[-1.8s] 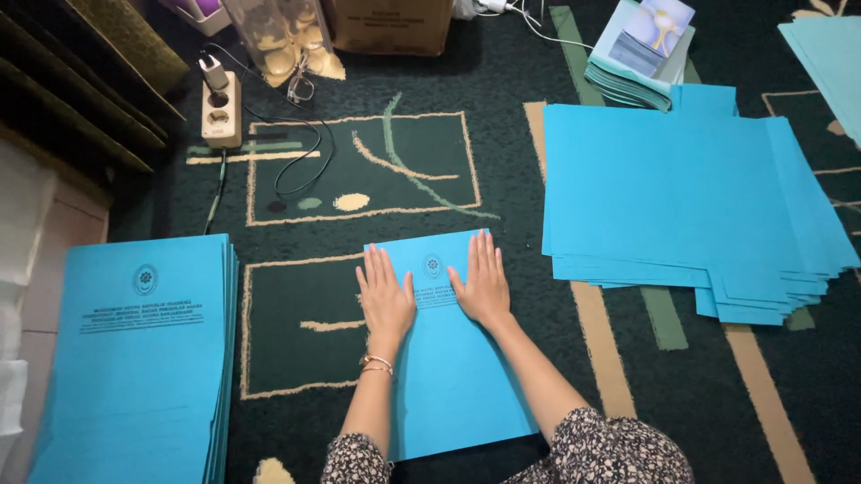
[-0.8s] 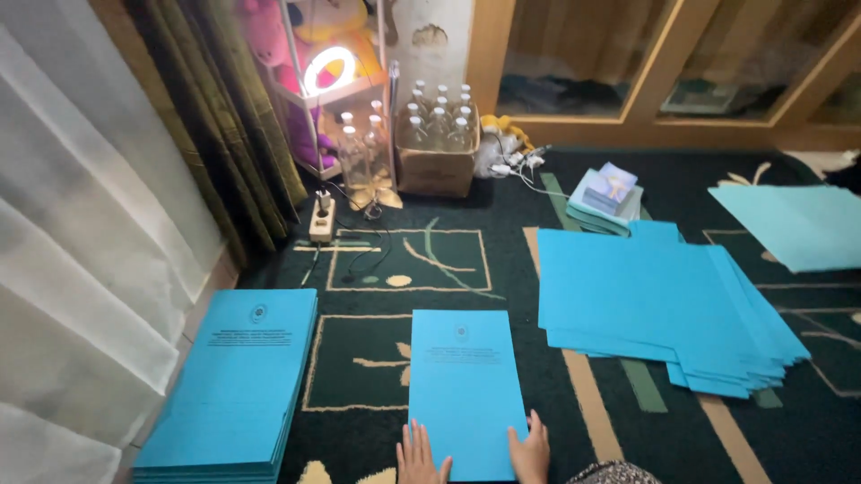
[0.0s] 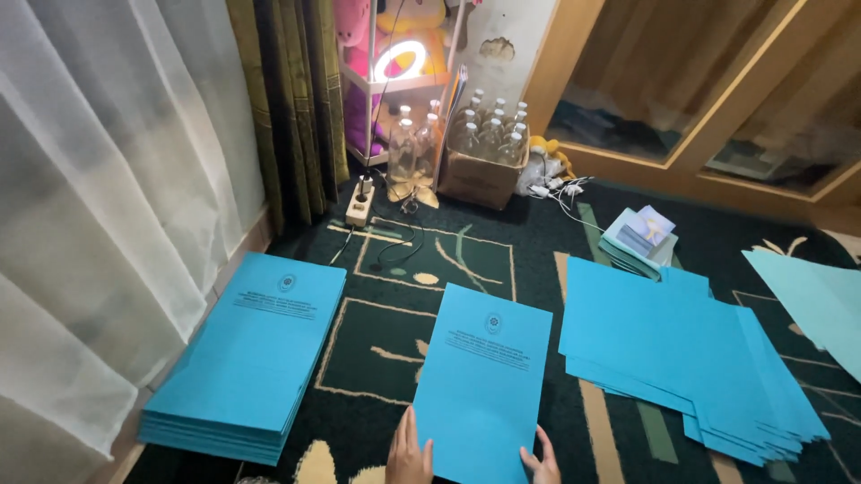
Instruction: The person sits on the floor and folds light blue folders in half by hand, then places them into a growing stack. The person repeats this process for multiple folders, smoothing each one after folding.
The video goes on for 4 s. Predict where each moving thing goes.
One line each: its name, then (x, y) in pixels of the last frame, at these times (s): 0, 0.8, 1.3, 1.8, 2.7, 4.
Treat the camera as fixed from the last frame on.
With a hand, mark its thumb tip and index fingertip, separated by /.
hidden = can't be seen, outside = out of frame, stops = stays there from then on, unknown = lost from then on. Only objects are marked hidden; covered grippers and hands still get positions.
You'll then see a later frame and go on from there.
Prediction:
folded blue folder with printed emblem: (484, 387) (470, 402) (472, 404) (469, 398) (275, 342) (261, 318)
batch of unfolded blue folder sheets: (673, 350) (673, 350) (673, 350) (673, 350) (352, 247) (683, 337)
left hand: (433, 438)/(411, 406) (437, 465)/(413, 426) (437, 466)/(414, 427) (439, 457)/(412, 423) (237, 397)/(199, 428) (453, 432)/(428, 389)
right hand: (521, 437)/(537, 428) (520, 451)/(527, 436) (518, 458)/(528, 439) (517, 450)/(525, 434) (302, 389)/(329, 363) (562, 414)/(556, 403)

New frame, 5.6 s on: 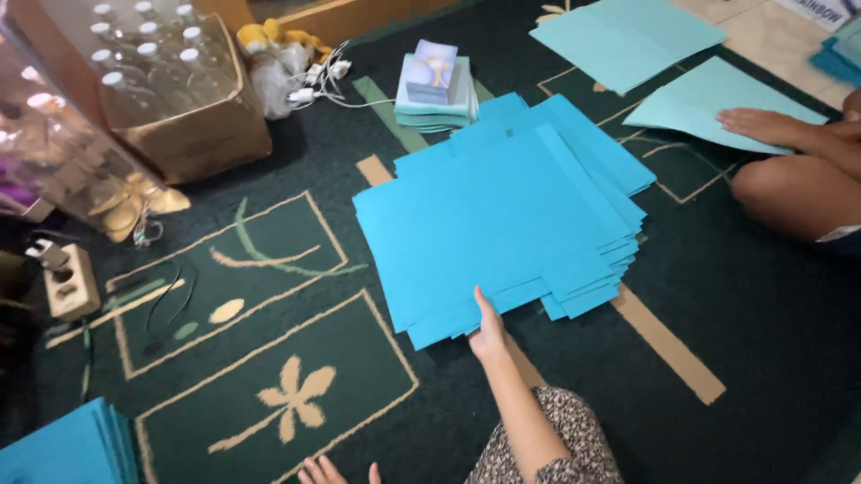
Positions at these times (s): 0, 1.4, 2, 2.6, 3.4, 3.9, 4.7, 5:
batch of unfolded blue folder sheets: (498, 229) (360, 347) (333, 395) stops
blue folder sheet with flaps: (487, 218) (372, 310) (333, 353) (331, 358) (326, 362) (334, 358) (334, 358) (336, 370)
right hand: (474, 283)/(473, 287) (328, 456)/(331, 450) outside (442, 387)/(468, 345) (448, 382)/(457, 355) (477, 350)/(481, 344) (477, 361)/(492, 342) (402, 427)/(382, 408)

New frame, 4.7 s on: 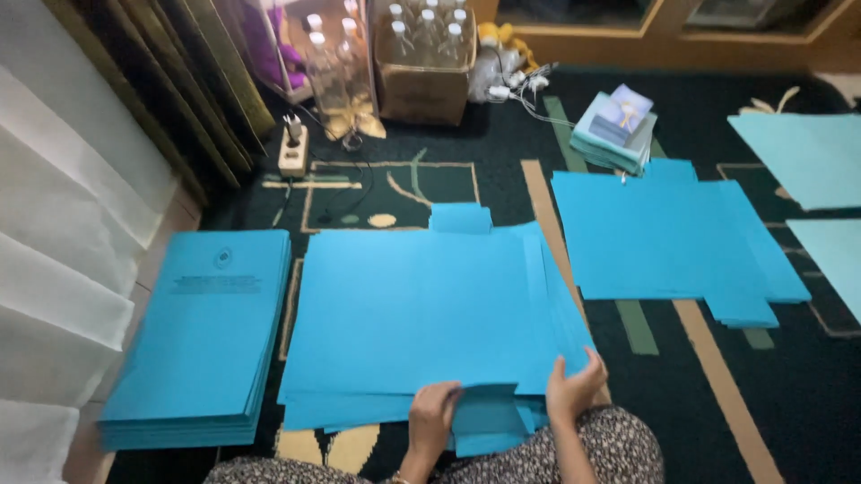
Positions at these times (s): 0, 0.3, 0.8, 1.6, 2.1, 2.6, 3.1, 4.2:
blue folder sheet with flaps: (420, 309) (422, 312) (421, 307) (415, 307) (417, 309) (417, 309) (412, 305) (402, 318)
left hand: (460, 396)/(461, 385) (455, 386)/(431, 357) (452, 384)/(439, 358) (460, 389)/(434, 358) (459, 397)/(433, 366) (472, 395)/(474, 368) (457, 379)/(473, 362) (471, 377)/(453, 340)
right hand: (563, 359)/(584, 351) (488, 367)/(481, 343) (444, 334)/(457, 303) (528, 365)/(565, 349) (540, 365)/(559, 351) (546, 366)/(571, 350) (570, 358)/(590, 360) (480, 370)/(514, 343)

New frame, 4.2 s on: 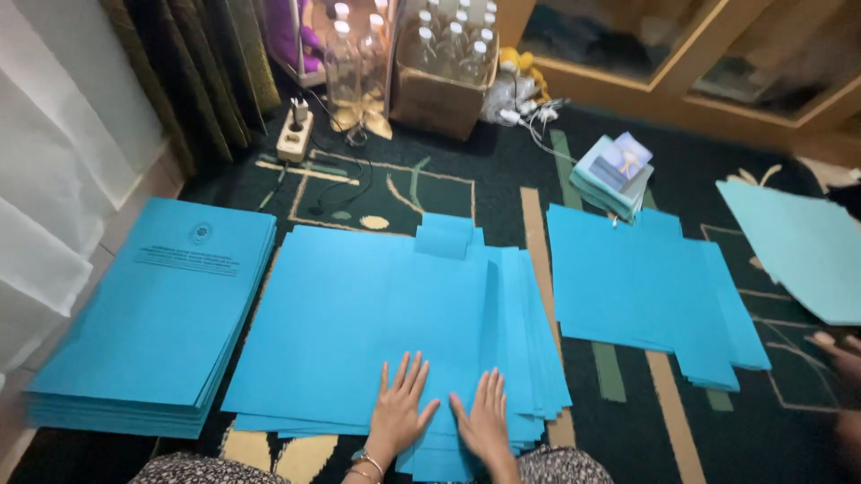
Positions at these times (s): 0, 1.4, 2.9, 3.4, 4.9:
left hand: (441, 402)/(429, 361) (432, 394)/(414, 360) (364, 374)/(334, 344) (360, 371)/(329, 340) (375, 381)/(349, 348)
right hand: (451, 395)/(488, 372) (452, 393)/(475, 363) (421, 280)/(440, 262) (392, 279)/(410, 253) (495, 375)/(502, 358)

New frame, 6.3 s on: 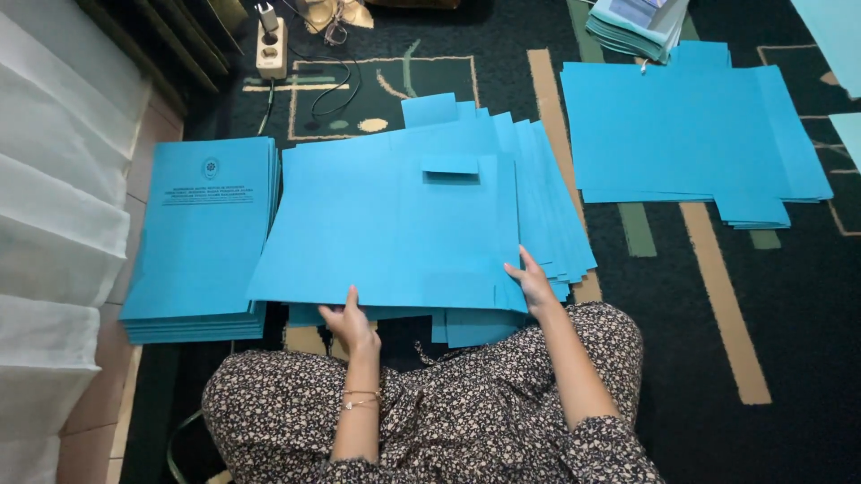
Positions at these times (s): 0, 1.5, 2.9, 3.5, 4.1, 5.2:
blue folder sheet with flaps: (390, 226) (451, 227) stops
left hand: (352, 285)/(317, 307) (467, 314)/(453, 295) (426, 270)/(401, 241) (426, 271)/(400, 243) (426, 161)/(410, 140) (441, 257)/(420, 230)
right hand: (507, 264)/(520, 246) (501, 246)/(502, 229) (453, 257)/(466, 222) (456, 183)/(483, 156) (449, 175)/(468, 152) (458, 175)/(485, 152)

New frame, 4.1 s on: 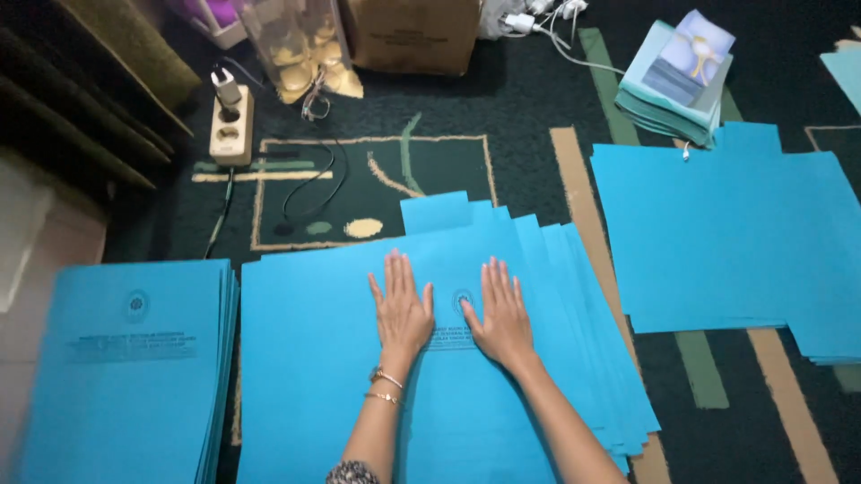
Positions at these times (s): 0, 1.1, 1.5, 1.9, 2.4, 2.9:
left hand: (433, 287)/(412, 257) (459, 430)/(430, 397) (465, 436)/(439, 403) (420, 318)/(404, 285) (405, 280)/(383, 253) (436, 425)/(411, 392)
right hand: (462, 303)/(485, 268) (474, 301)/(507, 271) (479, 416)/(508, 376) (479, 414)/(508, 373) (456, 343)/(483, 304) (465, 311)/(492, 278)

